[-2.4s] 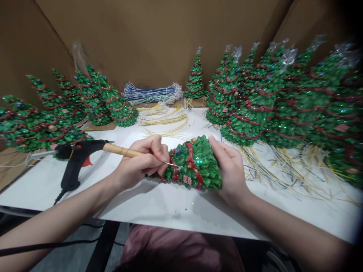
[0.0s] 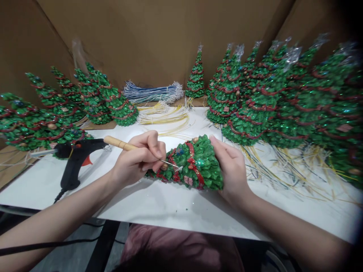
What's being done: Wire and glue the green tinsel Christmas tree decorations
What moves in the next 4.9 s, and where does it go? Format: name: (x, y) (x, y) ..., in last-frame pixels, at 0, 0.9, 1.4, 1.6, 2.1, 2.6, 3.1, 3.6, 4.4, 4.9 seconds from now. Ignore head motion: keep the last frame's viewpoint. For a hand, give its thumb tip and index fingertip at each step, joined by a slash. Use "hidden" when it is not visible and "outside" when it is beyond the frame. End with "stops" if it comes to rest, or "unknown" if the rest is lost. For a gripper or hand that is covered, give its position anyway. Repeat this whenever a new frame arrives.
wooden-handled awl: (134, 150) (134, 149) (132, 148) (133, 148) (136, 149) (135, 140) (136, 200) (158, 192) (145, 187) (123, 171)
left hand: (158, 158)/(157, 157) (162, 159)/(157, 159) (164, 161)/(159, 161) (164, 161)/(159, 161) (166, 162)/(159, 162) (167, 147)/(167, 154) (180, 189)/(170, 179) (172, 165)/(175, 164) (173, 159)/(174, 164) (164, 162)/(166, 169)

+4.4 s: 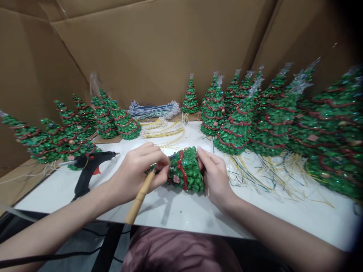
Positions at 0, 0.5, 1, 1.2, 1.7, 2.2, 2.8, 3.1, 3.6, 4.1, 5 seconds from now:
wooden-handled awl: (145, 187) (125, 173) (132, 172) (130, 171) (135, 179) (133, 179) (131, 177) (132, 177) (123, 161) (123, 138) (156, 136)
left hand: (167, 166)/(169, 170) (160, 168)/(161, 173) (163, 172)/(162, 177) (162, 171)/(161, 177) (163, 173)/(165, 179) (161, 173)/(164, 179) (163, 172)/(161, 178) (164, 171)/(159, 179) (156, 163)/(157, 163) (145, 139)/(155, 140) (162, 137)/(161, 132)

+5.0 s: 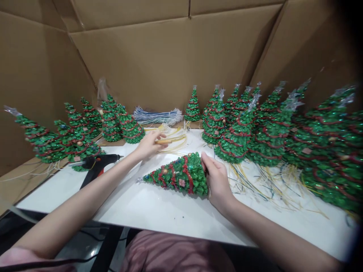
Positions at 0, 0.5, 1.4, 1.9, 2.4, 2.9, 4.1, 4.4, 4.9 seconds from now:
left hand: (166, 143)/(165, 138) (166, 143)/(165, 142) (181, 167)/(189, 158) (180, 166)/(189, 158) (181, 168)/(189, 157) (179, 170)/(189, 156) stops
right hand: (202, 151)/(206, 171) (202, 151)/(207, 170) (204, 150)/(208, 169) (212, 148)/(210, 169) (207, 150)/(210, 169) (205, 150)/(210, 168) (217, 146)/(213, 167) (210, 149)/(212, 168) (205, 149)/(205, 164)

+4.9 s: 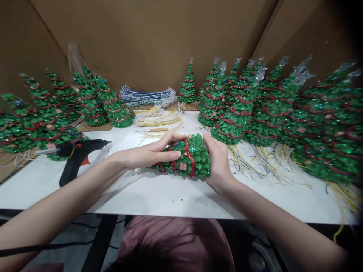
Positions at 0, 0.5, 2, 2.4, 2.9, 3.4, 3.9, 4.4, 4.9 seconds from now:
left hand: (180, 154)/(190, 137) (181, 149)/(190, 138) (181, 151)/(193, 139) (182, 150)/(191, 142) (180, 151)/(186, 144) (185, 151)/(191, 144) (185, 150)/(191, 144) (179, 152)/(190, 145) (174, 151)/(189, 146)
right hand: (206, 129)/(204, 146) (206, 128)/(204, 146) (210, 127)/(213, 147) (211, 127)/(213, 148) (211, 127)/(214, 148) (210, 129)/(214, 149) (213, 127)/(217, 150) (211, 129)/(216, 150) (210, 129)/(216, 150)

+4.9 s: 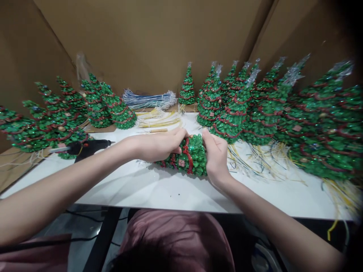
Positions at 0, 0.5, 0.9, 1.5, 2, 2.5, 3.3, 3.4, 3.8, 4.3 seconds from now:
left hand: (171, 149)/(185, 145) (181, 146)/(189, 140) (179, 151)/(191, 135) (169, 162)/(182, 153) (169, 164)/(184, 155) (172, 162)/(181, 162) (175, 166)/(179, 135) (174, 165)/(178, 134) (173, 164)/(179, 136) (169, 167)/(177, 152)
right hand: (204, 128)/(210, 148) (206, 128)/(211, 148) (203, 126)/(210, 146) (202, 126)/(208, 145) (205, 125)/(207, 145) (209, 124)/(210, 145) (216, 119)/(216, 140) (216, 124)/(219, 143) (225, 140)/(241, 151) (206, 132)/(205, 132)

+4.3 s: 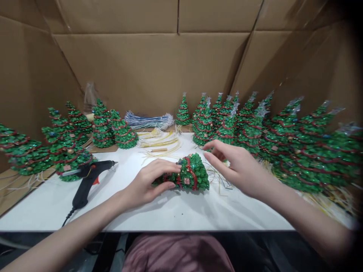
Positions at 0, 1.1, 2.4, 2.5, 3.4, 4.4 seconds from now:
left hand: (174, 186)/(182, 172) (169, 184)/(179, 171) (219, 166)/(218, 161) (222, 168)/(218, 165) (218, 154)/(213, 159) (227, 167)/(217, 170)
right hand: (205, 156)/(203, 155) (187, 151)/(181, 149) (226, 163)/(227, 168) (227, 163)/(228, 166) (212, 169)/(213, 146) (235, 142)/(229, 153)

